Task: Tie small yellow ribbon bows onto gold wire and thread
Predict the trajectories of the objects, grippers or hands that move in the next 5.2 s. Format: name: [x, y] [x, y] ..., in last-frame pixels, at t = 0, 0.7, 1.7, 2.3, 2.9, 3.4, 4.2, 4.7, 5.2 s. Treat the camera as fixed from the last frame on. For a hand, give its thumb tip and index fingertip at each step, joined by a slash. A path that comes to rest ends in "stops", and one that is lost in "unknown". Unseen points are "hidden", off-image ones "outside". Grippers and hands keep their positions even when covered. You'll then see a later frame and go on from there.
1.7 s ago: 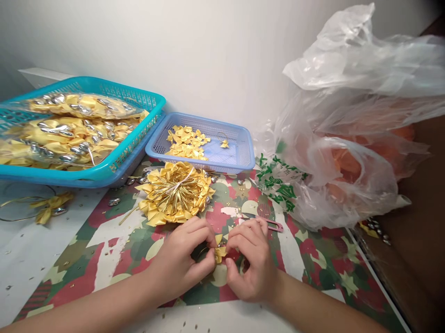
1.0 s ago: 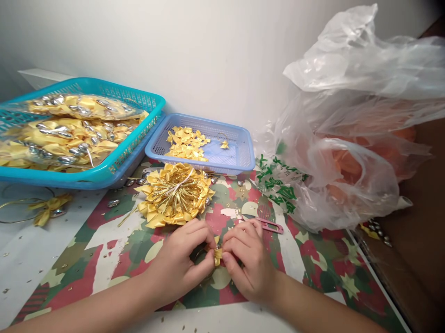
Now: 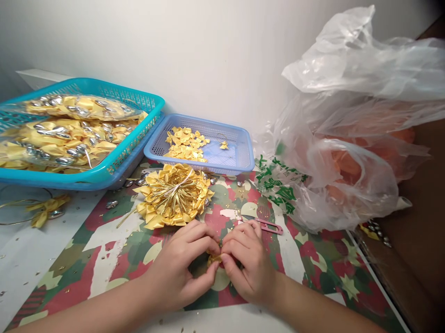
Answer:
small yellow ribbon bow with gold thread: [215, 259] [220, 255] [214, 257] [197, 262] [199, 257] [201, 254] [201, 256] stops
left hand: [213, 256]/[218, 262] [212, 252]/[215, 264] [206, 256]/[209, 268] [208, 255]/[206, 269] [207, 257]/[205, 266] [205, 256]/[207, 260] [206, 259]/[205, 266] stops
right hand: [226, 252]/[224, 262] [231, 251]/[228, 263] [243, 243]/[252, 262] [242, 231]/[248, 249] [246, 226]/[255, 241] [249, 230]/[260, 244] [237, 232]/[247, 244] [237, 235]/[248, 247] [238, 241]/[249, 248]

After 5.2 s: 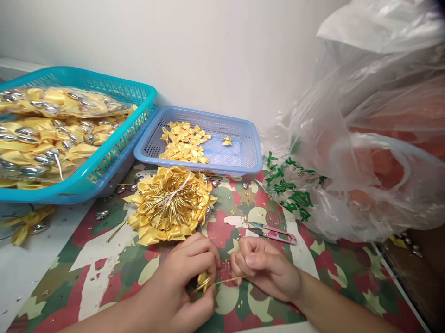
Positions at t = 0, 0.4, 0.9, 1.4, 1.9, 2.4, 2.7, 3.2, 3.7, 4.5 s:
right hand: [246, 262]/[259, 266] [246, 263]/[258, 265] [246, 267]/[259, 264] [246, 272]/[259, 267] [246, 271]/[259, 266] [246, 269]/[259, 266] [247, 267]/[259, 264] [247, 267]/[260, 264] [247, 267]/[259, 264] [246, 264]/[258, 262]

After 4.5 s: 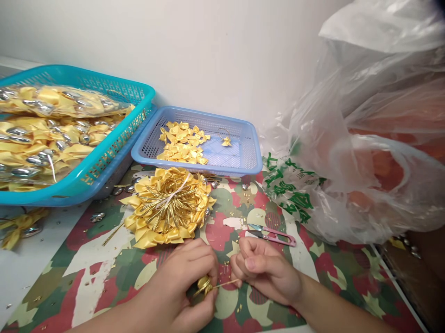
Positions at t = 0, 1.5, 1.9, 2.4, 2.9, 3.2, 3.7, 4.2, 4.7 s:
small yellow ribbon bow with gold thread: [204, 285] [203, 286] [203, 285] [209, 278] [223, 263] stops
left hand: [211, 283]/[212, 299] [209, 284]/[212, 299] [209, 283]/[211, 298] [213, 271]/[224, 287] [212, 270]/[227, 278] [205, 263]/[218, 261] [210, 264]/[214, 264] [208, 266]/[216, 264] [216, 269]/[213, 264]
right hand: [245, 267]/[257, 265] [245, 260]/[251, 259] [246, 259]/[252, 258] [249, 261]/[254, 259] [249, 274]/[250, 266] [228, 314]/[212, 284] [238, 278]/[234, 276] [228, 276]/[229, 267] [232, 267]/[234, 277]

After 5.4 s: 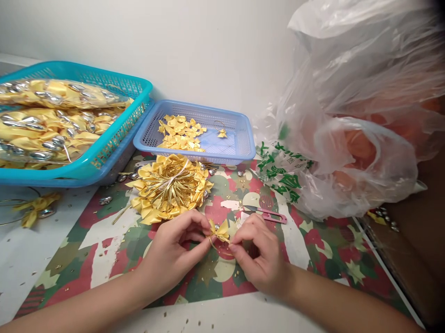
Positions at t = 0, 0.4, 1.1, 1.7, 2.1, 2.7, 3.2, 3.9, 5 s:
small yellow ribbon bow with gold thread: [220, 232] [218, 229] [217, 239] [221, 239] [226, 244] [227, 245] [219, 304] [221, 249] [215, 257]
left hand: [211, 235]/[210, 234] [212, 233]/[207, 232] [207, 226]/[209, 231] [213, 238]/[212, 240] [214, 251]/[227, 247] [221, 248]/[225, 259] [229, 292]/[214, 303] [218, 244]/[230, 244] [217, 249]/[219, 264]
right hand: [236, 241]/[235, 249] [245, 250]/[240, 258] [243, 246]/[237, 256] [248, 243]/[245, 249] [240, 246]/[236, 254] [235, 243]/[233, 253] [236, 233]/[230, 244] [230, 241]/[229, 248] [237, 235]/[231, 237]

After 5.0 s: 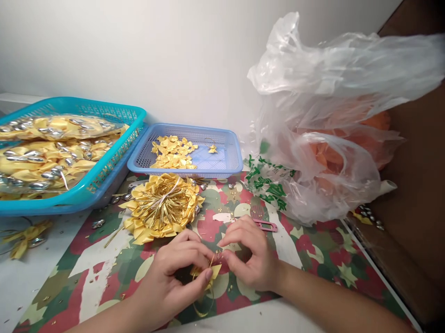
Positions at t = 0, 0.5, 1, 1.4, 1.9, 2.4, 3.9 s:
small yellow ribbon bow with gold thread: [208, 272] [210, 270] [212, 269] [207, 268] [205, 269] [209, 268] [216, 252]

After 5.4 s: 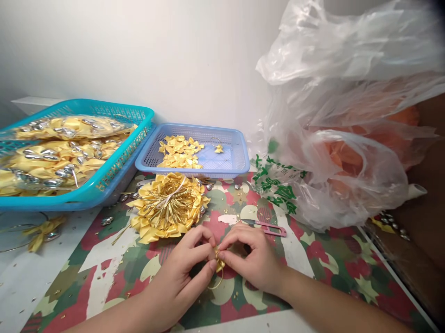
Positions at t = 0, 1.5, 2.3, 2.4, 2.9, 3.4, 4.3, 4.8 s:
left hand: [216, 256]/[210, 277] [215, 261]/[227, 257] [217, 261]/[223, 273] [216, 260]/[222, 270] [210, 265]/[221, 255] [223, 268]/[222, 249] [218, 266]/[223, 270] [217, 260]/[215, 274]
right hand: [219, 251]/[218, 256] [229, 242]/[230, 250] [223, 248]/[225, 258] [225, 242]/[227, 251] [229, 250]/[231, 258] [236, 249]/[236, 258] [239, 251]/[241, 263] [245, 242]/[249, 253]

